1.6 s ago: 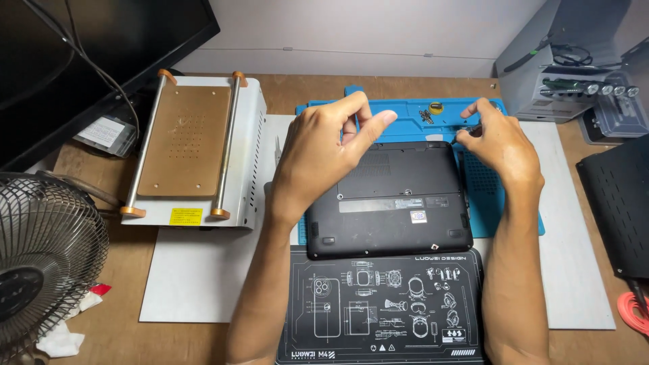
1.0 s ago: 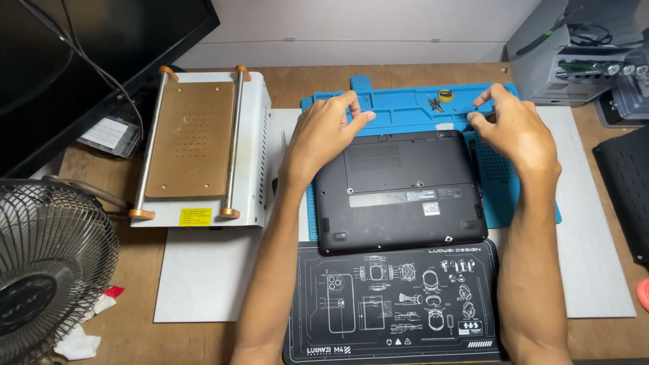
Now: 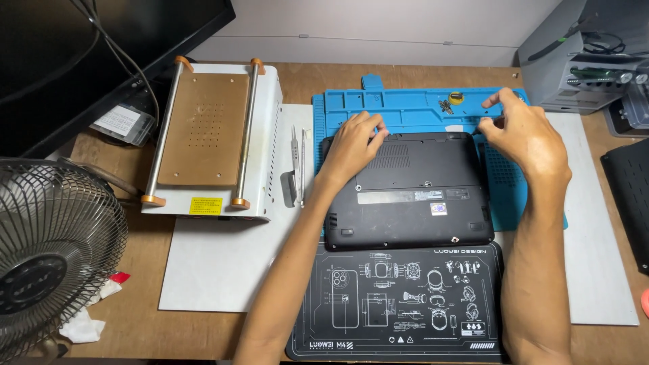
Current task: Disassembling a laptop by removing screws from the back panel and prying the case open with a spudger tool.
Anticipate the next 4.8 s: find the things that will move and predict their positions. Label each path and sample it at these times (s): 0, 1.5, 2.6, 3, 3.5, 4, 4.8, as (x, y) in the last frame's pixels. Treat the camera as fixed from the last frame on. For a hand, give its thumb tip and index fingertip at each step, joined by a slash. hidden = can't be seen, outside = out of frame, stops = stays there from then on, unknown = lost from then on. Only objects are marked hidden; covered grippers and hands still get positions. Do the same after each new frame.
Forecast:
black precision screwdriver with silver cap: (499, 122) (432, 124) (427, 124) (443, 119) (442, 121) (410, 121) (393, 127)
left hand: (385, 133)/(381, 138) (390, 141)/(393, 128) (387, 129)/(384, 136) (340, 115)/(344, 116) stops
right hand: (490, 123)/(487, 111) (428, 125)/(426, 115) (423, 126)/(420, 118) (439, 121)/(435, 113) (435, 122)/(434, 115) (403, 127)/(403, 114) (383, 133)/(387, 113)

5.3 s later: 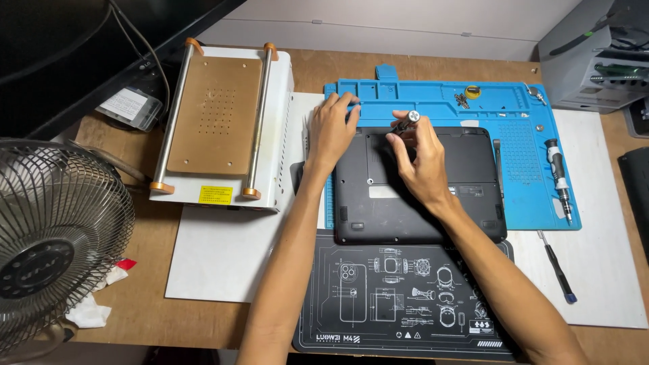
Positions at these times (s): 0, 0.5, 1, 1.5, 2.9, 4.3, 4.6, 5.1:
black precision screwdriver with silver cap: (404, 124) (410, 121) (408, 123) (396, 126) (384, 112) (464, 113) (465, 113) (487, 108)
left hand: (358, 108)/(358, 103) (358, 108)/(358, 103) (358, 108)/(358, 103) (385, 117)/(396, 114) (386, 130)/(388, 122) (394, 140)/(402, 123) stops
right hand: (392, 134)/(397, 112) (399, 132)/(432, 102) (394, 134)/(424, 112) (387, 137)/(410, 125) (392, 135)/(396, 103) (444, 128)/(460, 117) (449, 125)/(458, 113) (475, 124)/(483, 111)

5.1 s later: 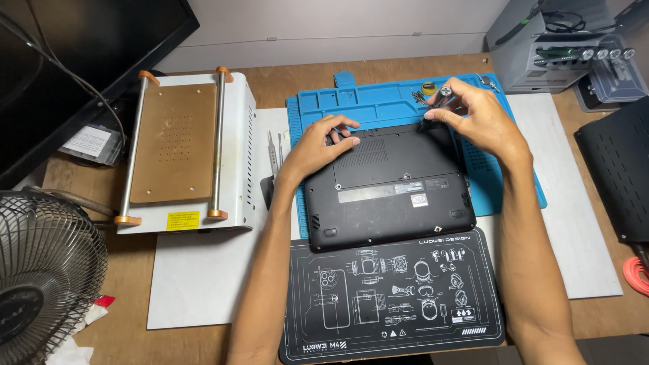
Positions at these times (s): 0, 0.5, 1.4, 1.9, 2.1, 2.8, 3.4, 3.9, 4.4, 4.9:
black precision screwdriver with silver cap: (437, 103) (462, 95) (472, 103) (475, 105) (474, 105) (471, 109) (475, 107) (475, 108) (472, 112) (469, 112)
right hand: (429, 119)/(435, 106) (448, 108)/(454, 101) (454, 116)/(465, 109) (460, 114)/(467, 113) (459, 112)/(468, 110) (456, 110)/(466, 109) (460, 100)/(473, 109) (462, 102)/(473, 109) (462, 118)/(468, 107) (461, 119)/(468, 103)

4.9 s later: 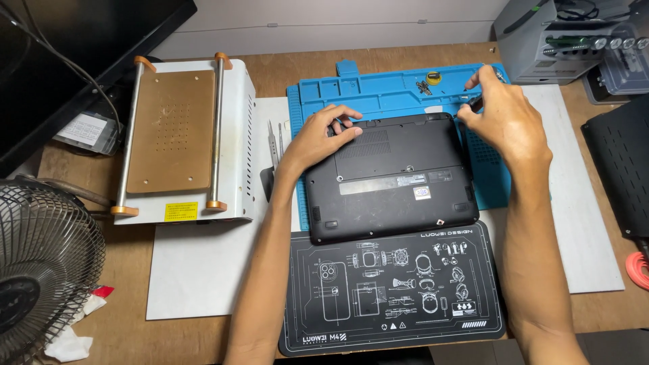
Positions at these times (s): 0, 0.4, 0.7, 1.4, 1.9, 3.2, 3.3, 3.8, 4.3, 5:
right hand: (466, 109)/(475, 93) (466, 107)/(476, 93) (467, 104)/(474, 96) (469, 92)/(480, 98) (472, 90)/(480, 97) (468, 100)/(474, 88) (468, 109)/(474, 87) (458, 94)/(475, 90) (467, 111)/(472, 93) (457, 99)/(473, 92)

